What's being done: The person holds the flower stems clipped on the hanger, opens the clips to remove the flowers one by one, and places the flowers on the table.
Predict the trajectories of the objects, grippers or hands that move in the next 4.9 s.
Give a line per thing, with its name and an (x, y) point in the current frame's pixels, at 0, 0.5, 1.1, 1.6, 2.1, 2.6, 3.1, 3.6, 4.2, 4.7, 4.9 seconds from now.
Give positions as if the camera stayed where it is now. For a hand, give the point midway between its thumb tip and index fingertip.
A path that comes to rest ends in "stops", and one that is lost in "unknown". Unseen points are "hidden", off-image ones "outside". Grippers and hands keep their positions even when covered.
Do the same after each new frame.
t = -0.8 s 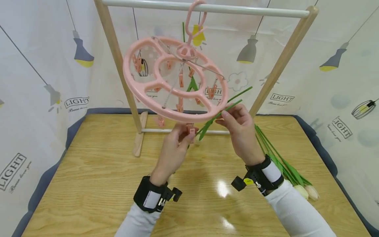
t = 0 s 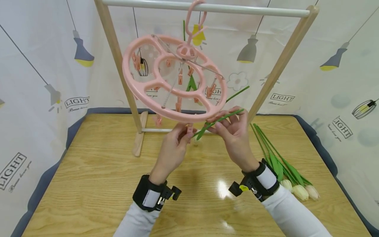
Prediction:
pink artificial tulip: (198, 133) (197, 133) (197, 133) (201, 132) (214, 135) (233, 131) (254, 121) (271, 118) (291, 116) (307, 119) (312, 132)
left hand: (195, 129) (193, 126) (191, 129) (188, 128) (185, 125) (181, 122) (177, 121) stops
right hand: (221, 117) (217, 116) (213, 118) (216, 116) (228, 113) (243, 106) (259, 97) (279, 90) (301, 87) (307, 88) (308, 92)

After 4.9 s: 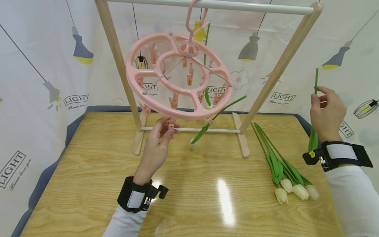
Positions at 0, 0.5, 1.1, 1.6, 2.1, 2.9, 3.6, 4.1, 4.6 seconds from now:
pink artificial tulip: (313, 132) (300, 109) (285, 118) (278, 122) (275, 128) (267, 133) hidden hidden hidden
right hand: (310, 91) (297, 110) (283, 123) (276, 125) (274, 130) (264, 137) (266, 139) (268, 137) (236, 129)

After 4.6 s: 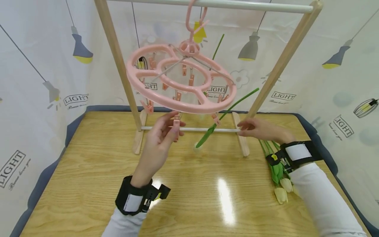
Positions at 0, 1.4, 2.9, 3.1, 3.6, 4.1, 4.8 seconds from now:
white artificial tulip: (220, 119) (216, 123) (194, 134) (194, 134) (192, 136) (191, 133) (190, 132)
left hand: (180, 119) (184, 128) (186, 126) (189, 130) (191, 130) (189, 123) (190, 125)
right hand: (236, 129) (209, 120) (187, 125) (187, 125) (189, 124) (197, 125) (200, 124)

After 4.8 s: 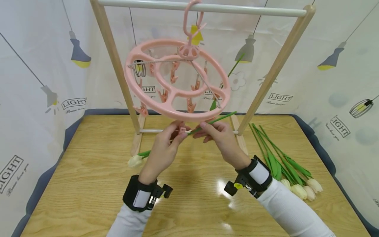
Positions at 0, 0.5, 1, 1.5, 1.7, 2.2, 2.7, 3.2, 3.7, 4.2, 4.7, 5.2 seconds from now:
white artificial tulip: (187, 134) (189, 137) (189, 137) (188, 138) (189, 139) (189, 140) (195, 141) (215, 131) (236, 125) (259, 120) (281, 115) (296, 114)
left hand: (188, 127) (190, 126) (187, 126) (187, 126) (187, 127) (186, 128) (182, 127) (174, 122) (162, 119) (158, 119) (154, 119) (155, 119)
right hand: (198, 126) (211, 123) (219, 116) (214, 117) (214, 117) (207, 121) (213, 116) (226, 108) (246, 101) (271, 89) (296, 81) (306, 79)

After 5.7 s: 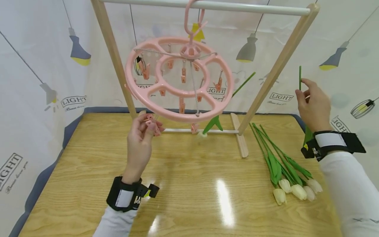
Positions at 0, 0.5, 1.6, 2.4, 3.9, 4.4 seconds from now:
white artificial tulip: (307, 128) (304, 136) (277, 134) (266, 135) hidden hidden
right hand: (294, 86) (284, 103) (266, 127) (260, 137) (246, 136) (219, 108)

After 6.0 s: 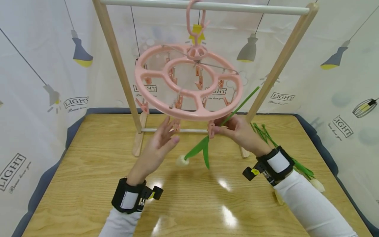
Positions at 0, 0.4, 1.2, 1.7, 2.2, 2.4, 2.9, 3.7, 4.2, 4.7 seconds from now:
white artificial tulip: (215, 130) (207, 134) (199, 136) (197, 138) (196, 136) (196, 138) (197, 138) (197, 137) (194, 137) (195, 140)
left hand: (175, 124) (181, 129) (199, 141) (198, 137) (196, 137) (196, 137) (196, 138) (196, 129) stops
right hand: (211, 127) (202, 131) (196, 131) (200, 126) (218, 124) (226, 116) (231, 110) (226, 112) (221, 115) (223, 114)

